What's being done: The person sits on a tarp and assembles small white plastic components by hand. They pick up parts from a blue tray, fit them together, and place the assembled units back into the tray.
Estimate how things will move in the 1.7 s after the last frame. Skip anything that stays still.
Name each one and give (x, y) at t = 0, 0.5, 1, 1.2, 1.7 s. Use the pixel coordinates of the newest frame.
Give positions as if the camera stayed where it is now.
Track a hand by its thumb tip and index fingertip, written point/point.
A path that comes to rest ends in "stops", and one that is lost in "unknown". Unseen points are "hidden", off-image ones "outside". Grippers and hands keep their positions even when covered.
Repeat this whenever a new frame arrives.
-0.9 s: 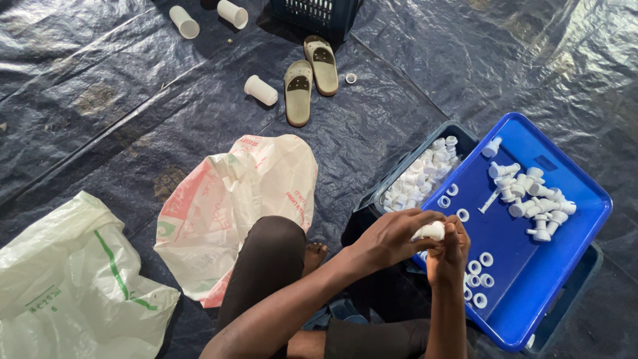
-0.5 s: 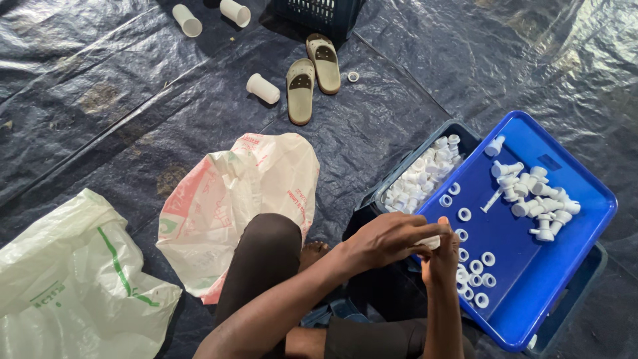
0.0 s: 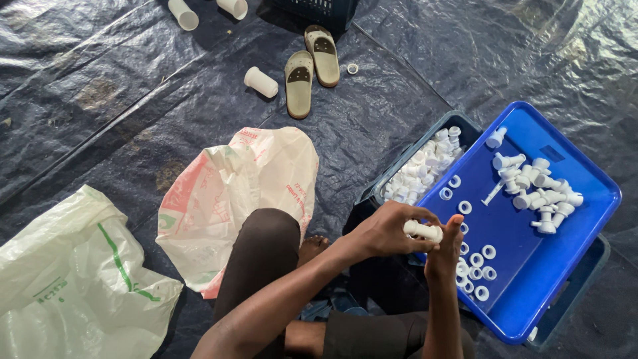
white plastic tap fitting with ring nut: (423, 231) (418, 220) (426, 227) (427, 221) (426, 214)
left hand: (433, 249)/(439, 224) (431, 235)/(430, 214) (435, 243)/(437, 218) (439, 236)/(432, 214) (432, 223)/(432, 208)
right hand: (464, 223)/(425, 229) (445, 217)/(429, 226) (463, 223)/(436, 226) (459, 220)/(439, 215) (442, 220)/(446, 203)

